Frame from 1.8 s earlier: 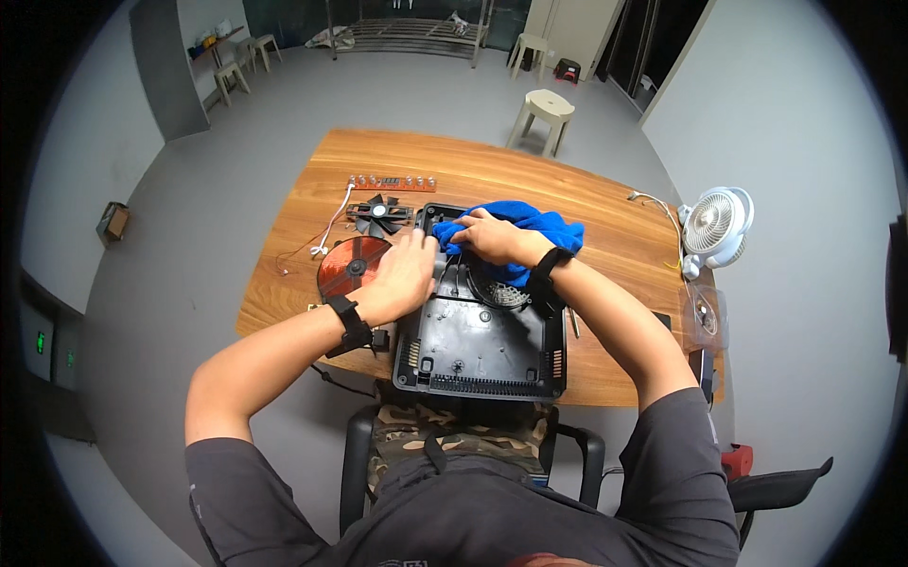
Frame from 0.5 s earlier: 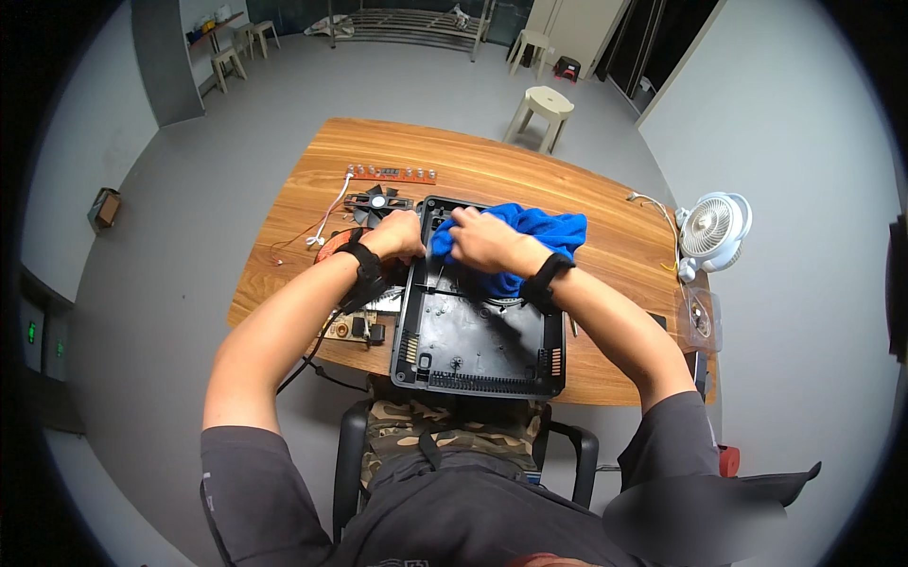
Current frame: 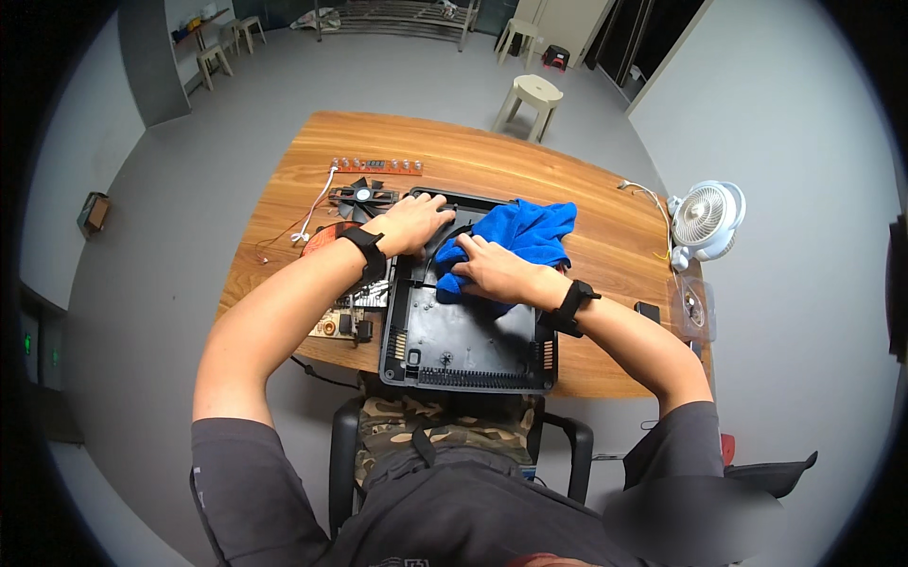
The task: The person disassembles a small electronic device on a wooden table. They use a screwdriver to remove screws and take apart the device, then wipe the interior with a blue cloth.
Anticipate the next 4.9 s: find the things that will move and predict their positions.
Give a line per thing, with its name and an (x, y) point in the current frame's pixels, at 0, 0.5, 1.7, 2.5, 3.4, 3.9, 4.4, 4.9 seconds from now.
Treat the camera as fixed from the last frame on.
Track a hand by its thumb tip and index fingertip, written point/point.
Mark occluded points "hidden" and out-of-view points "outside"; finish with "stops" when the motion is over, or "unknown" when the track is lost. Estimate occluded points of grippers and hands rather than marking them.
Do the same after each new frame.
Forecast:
blue cloth: (511, 244) (510, 245) (517, 246) (516, 250) (525, 287) (534, 297) stops
left hand: (415, 255)/(451, 211) (416, 266)/(457, 226) (411, 272)/(456, 226) (410, 269)/(453, 227) (407, 276)/(454, 224) stops
right hand: (464, 290)/(454, 272) (464, 283)/(449, 267) (482, 283)/(475, 272) (510, 276)/(488, 260) (517, 350)/(499, 327) (527, 375)/(506, 365) (539, 381)/(519, 371) (510, 373)/(492, 367)

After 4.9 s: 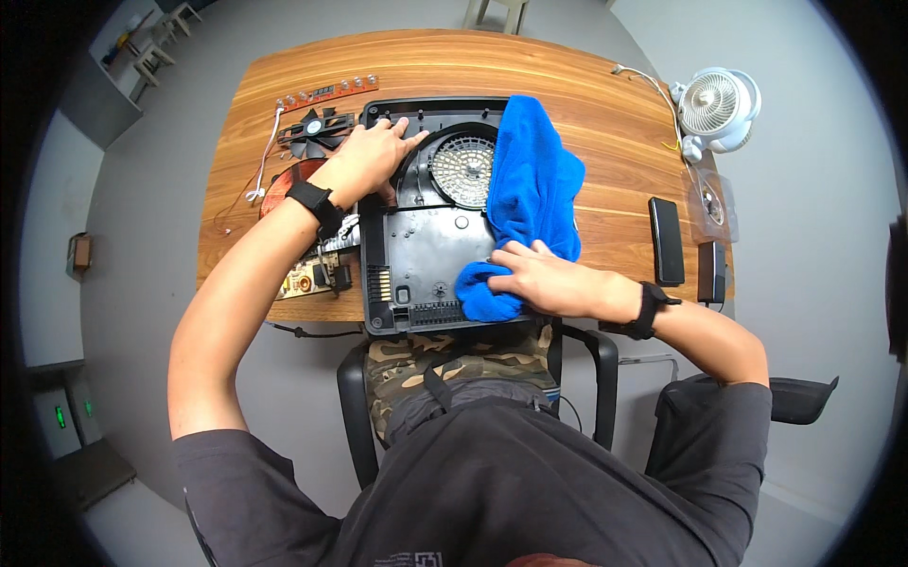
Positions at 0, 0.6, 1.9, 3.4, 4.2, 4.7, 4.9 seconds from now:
blue cloth: (528, 204) (523, 205) (517, 178) (501, 195) (502, 194) (507, 197) (510, 193)
right hand: (519, 295)/(497, 290) (475, 321)/(464, 286) (436, 224)/(431, 215) (426, 299)/(406, 299) (429, 292)/(415, 296) (446, 296)/(433, 307) (444, 292)/(433, 298)

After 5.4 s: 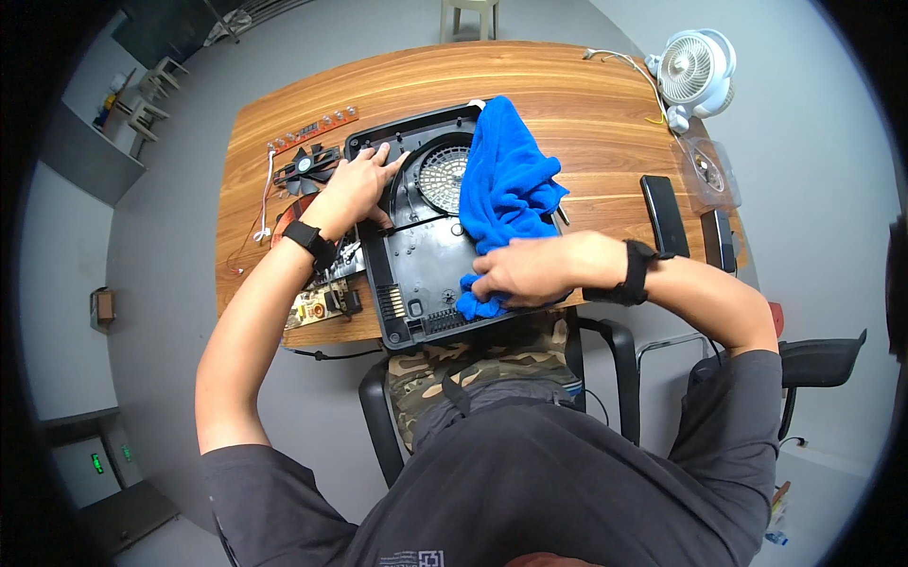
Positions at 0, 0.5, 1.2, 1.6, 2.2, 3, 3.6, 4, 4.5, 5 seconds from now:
blue cloth: (505, 196) (511, 189) (638, 26) (624, 141) (614, 162) (626, 166) stops
black plastic casing with round vent: (454, 223) (456, 220) (454, 215) (455, 212) (457, 210) (460, 209) (457, 212) (470, 195) stops
left hand: (376, 227)/(403, 155) (377, 229)/(407, 151) (377, 228)/(407, 154) (379, 225)/(407, 152) (383, 217)/(405, 155) (359, 188)/(348, 164) (366, 190)/(359, 161) (371, 187)/(362, 160) (353, 272)/(349, 237) (349, 276)/(353, 234)
right hand: (508, 301)/(482, 297) (490, 272)/(469, 260) outside (588, 107)/(593, 91) (581, 158)/(580, 134) (529, 159)/(540, 140) (520, 165)/(544, 173) (540, 148)/(550, 154) (540, 136)/(551, 136) (539, 135)/(546, 133)

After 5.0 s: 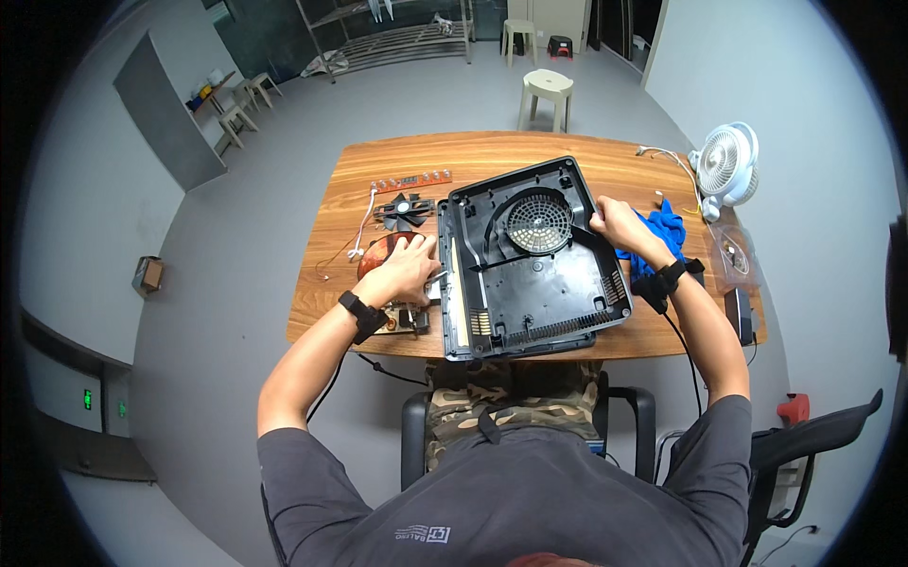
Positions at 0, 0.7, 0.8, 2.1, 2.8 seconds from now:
black plastic casing with round vent: (536, 257) (538, 253) (538, 253) (528, 243) (521, 240)
left hand: (421, 305)/(432, 272) (408, 311)/(425, 272) (408, 307)/(427, 269) (447, 301)/(438, 309) (484, 197)/(482, 218)
right hand: (594, 216)/(600, 216) (595, 210)/(604, 211) (594, 209)/(604, 211) (544, 165)/(562, 169) (525, 160)/(541, 162)

